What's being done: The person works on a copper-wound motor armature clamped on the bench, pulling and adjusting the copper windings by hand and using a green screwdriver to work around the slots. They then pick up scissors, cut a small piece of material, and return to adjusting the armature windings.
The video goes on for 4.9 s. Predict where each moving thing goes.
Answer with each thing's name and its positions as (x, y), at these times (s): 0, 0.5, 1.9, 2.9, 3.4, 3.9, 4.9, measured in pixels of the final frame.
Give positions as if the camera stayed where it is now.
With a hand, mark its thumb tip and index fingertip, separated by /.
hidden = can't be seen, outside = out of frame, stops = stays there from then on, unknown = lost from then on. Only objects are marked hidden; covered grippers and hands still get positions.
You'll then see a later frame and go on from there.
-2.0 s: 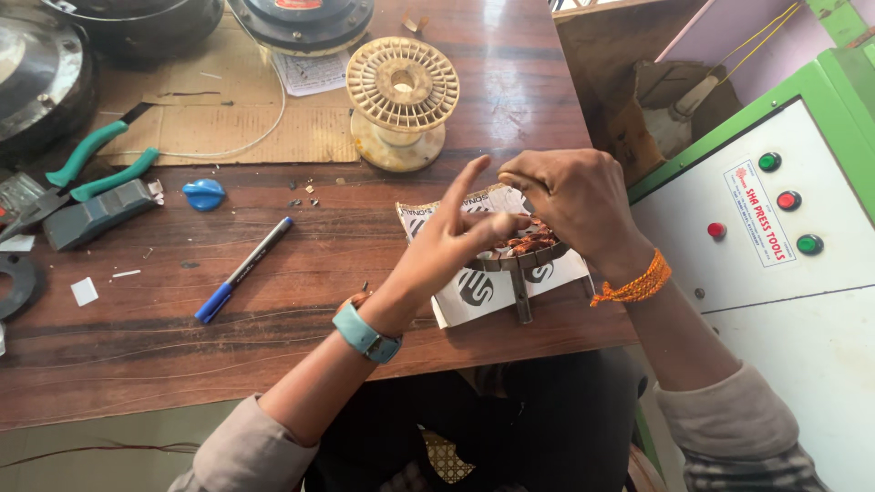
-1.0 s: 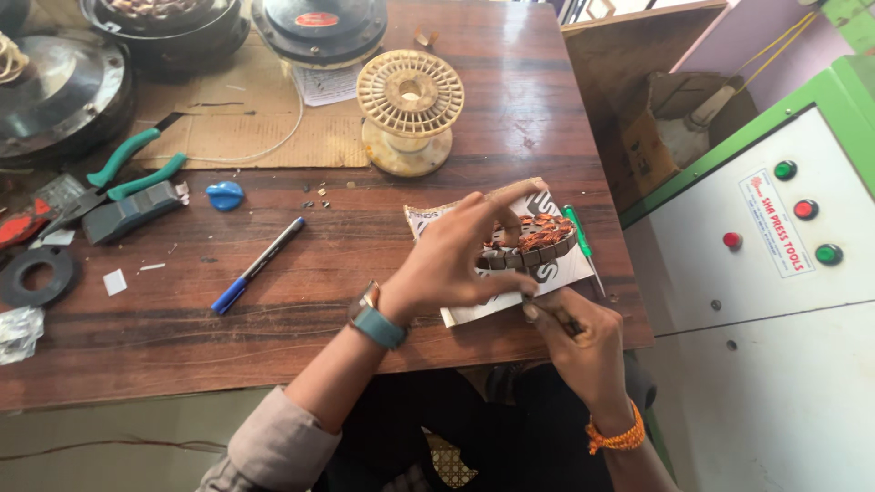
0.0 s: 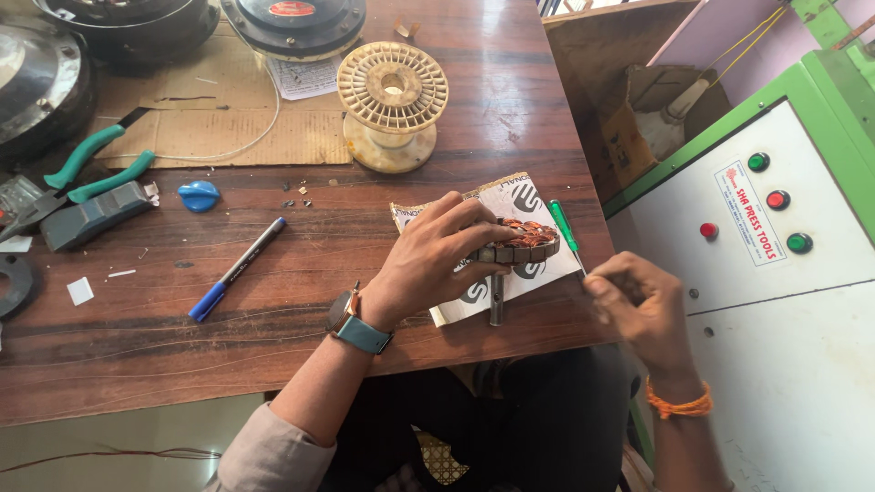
copper-wound motor armature with steel shaft: (509, 246) (510, 246) (501, 242) (512, 243) (510, 244) (501, 249) (522, 235)
left hand: (500, 272)/(512, 235) (508, 272)/(516, 234) (486, 234)/(488, 140) (510, 267)/(524, 231) (515, 223)/(496, 181) (496, 228)/(482, 133) (532, 269)/(542, 205)
right hand: (585, 279)/(586, 288) (579, 210)/(586, 209) (488, 289)/(497, 298) (573, 206)/(580, 203) (521, 197)/(529, 190) (507, 236)/(517, 229) (515, 281)/(518, 273)

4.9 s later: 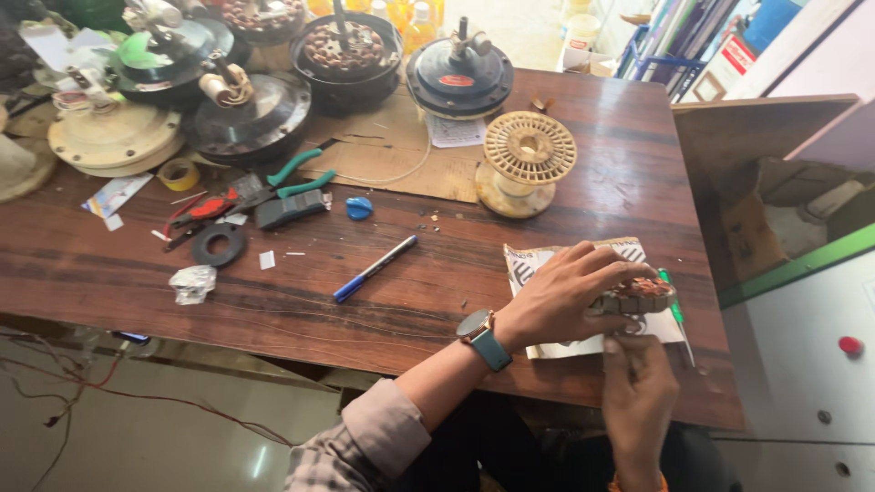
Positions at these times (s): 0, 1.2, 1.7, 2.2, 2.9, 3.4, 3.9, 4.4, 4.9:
copper-wound motor armature with steel shaft: (629, 298) (616, 306) (619, 306) (610, 300) (603, 300) (608, 297) (637, 306) (628, 305) (628, 307)
left hand: (633, 333)/(655, 273) (608, 325)/(627, 292) (611, 326)/(626, 293) (627, 309)/(626, 253) (596, 289)/(608, 210) (592, 286)/(609, 212) (636, 335)/(656, 286) (617, 318)/(641, 293) (619, 321)/(644, 294)
right hand: (611, 344)/(615, 337) (657, 277)/(666, 277) (677, 295)/(685, 296) (635, 254)/(642, 251) (609, 303)/(619, 305) (580, 339)/(581, 345) (611, 384)/(612, 388) (736, 338)/(735, 340) (711, 294)/(722, 291)

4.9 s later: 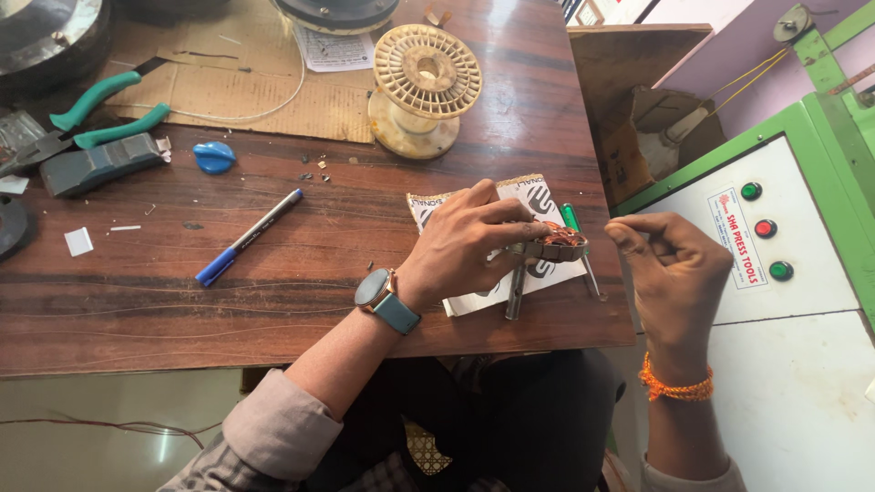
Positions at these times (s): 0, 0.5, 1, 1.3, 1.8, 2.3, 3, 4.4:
copper-wound motor armature with steel shaft: (536, 246) (528, 241) (523, 244) (526, 244) (516, 238) (526, 234) (531, 242) (527, 244)
left hand: (528, 261)/(551, 232) (529, 268)/(542, 230) (538, 219)/(538, 207) (540, 224)/(548, 214) (514, 226)/(527, 217) (524, 236)/(533, 210) (539, 260)/(558, 228) (542, 228)/(527, 134)
right hand: (611, 226)/(619, 222) (549, 203)/(552, 194) (534, 197)/(540, 189) (540, 211)/(548, 203) (523, 271)/(524, 274) (519, 288)/(522, 296) (590, 245)/(598, 245) (548, 210)/(558, 207)

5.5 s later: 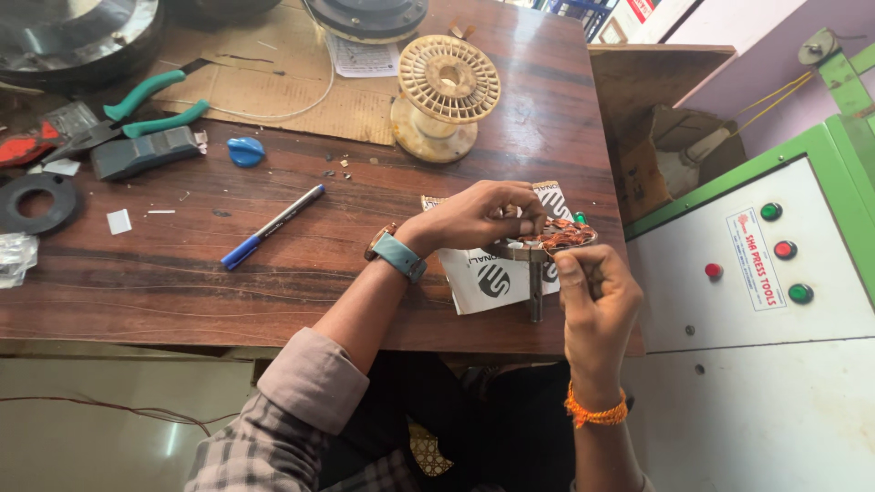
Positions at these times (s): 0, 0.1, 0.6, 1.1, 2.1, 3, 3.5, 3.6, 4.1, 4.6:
left hand: (534, 231)/(537, 228) (532, 231)/(537, 229) (541, 246)/(565, 211) (558, 275)/(572, 231) (549, 270)/(568, 238) (562, 233)/(548, 144) (532, 230)/(543, 135) (530, 229)/(542, 135) (548, 268)/(562, 230) (546, 265)/(562, 235)
right hand: (561, 255)/(559, 265) (557, 260)/(557, 272) (550, 274)/(547, 284) (554, 272)/(552, 270) (610, 256)/(616, 249) (562, 207)/(573, 207) (529, 264)/(531, 267) (526, 265)/(527, 273) (550, 292)/(553, 297) (612, 244)/(619, 240)

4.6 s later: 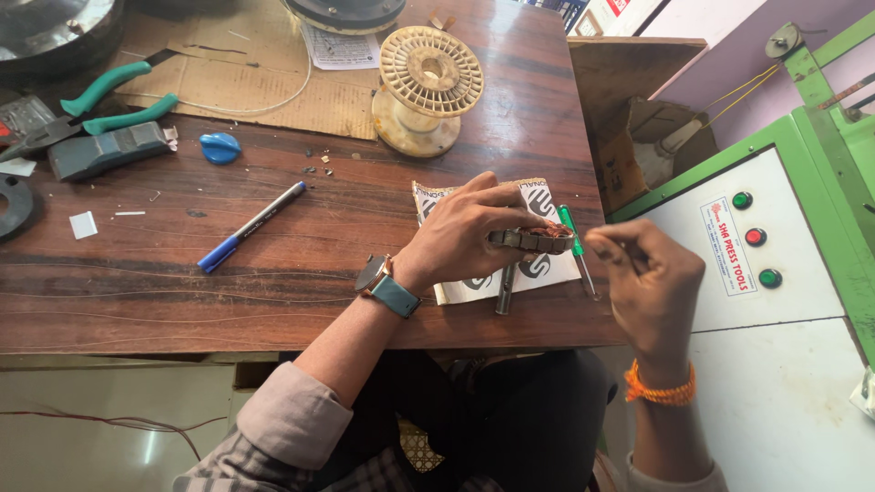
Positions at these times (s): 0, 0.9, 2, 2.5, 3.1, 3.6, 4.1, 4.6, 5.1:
left hand: (531, 258)/(546, 228) (542, 252)/(536, 165) (533, 273)/(549, 209) (524, 261)/(543, 226) (528, 265)/(545, 228) (540, 210)/(506, 160) (513, 222)/(522, 128) (512, 228)/(539, 162) (525, 262)/(549, 231)
right hand: (595, 236)/(602, 232) (547, 186)/(556, 184) (523, 286)/(522, 293) (588, 251)/(598, 252) (567, 218)/(577, 215) (541, 209)/(564, 206) (516, 232)/(537, 231) (497, 273)/(501, 282) (598, 277)/(598, 272)

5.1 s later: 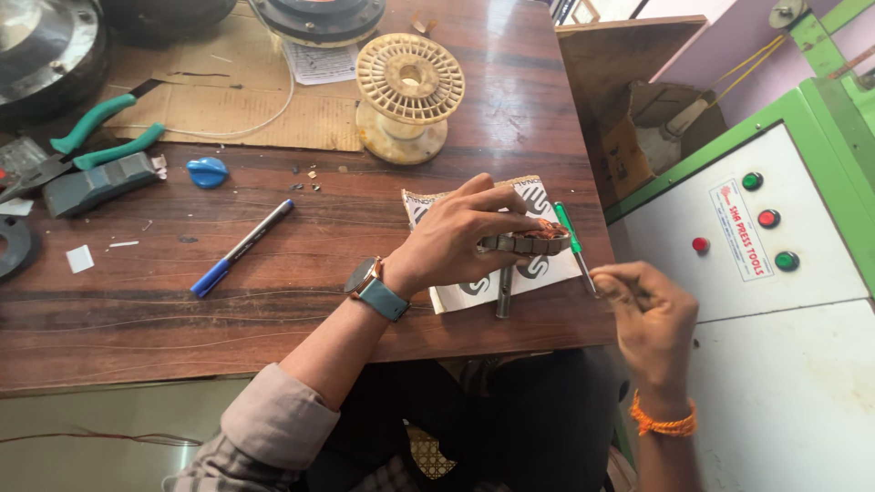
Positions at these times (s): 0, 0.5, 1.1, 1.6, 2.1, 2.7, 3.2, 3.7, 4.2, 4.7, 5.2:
left hand: (522, 263)/(543, 230) (526, 261)/(536, 227) (528, 261)/(536, 227) (530, 262)/(537, 228) (539, 265)/(546, 228) (527, 222)/(509, 143) (516, 240)/(525, 148) (539, 264)/(545, 224) (541, 265)/(545, 226) (548, 229)/(507, 137) (529, 230)/(547, 132)
right hand: (598, 274)/(598, 268) (557, 200)/(560, 203) (606, 264)/(612, 257) (618, 214)/(628, 210) (562, 180)/(568, 176) (533, 182)/(541, 177) (508, 282)/(515, 286) (605, 257)/(613, 257) (572, 211)/(577, 213) (541, 197)/(549, 191) (523, 256)/(534, 250)

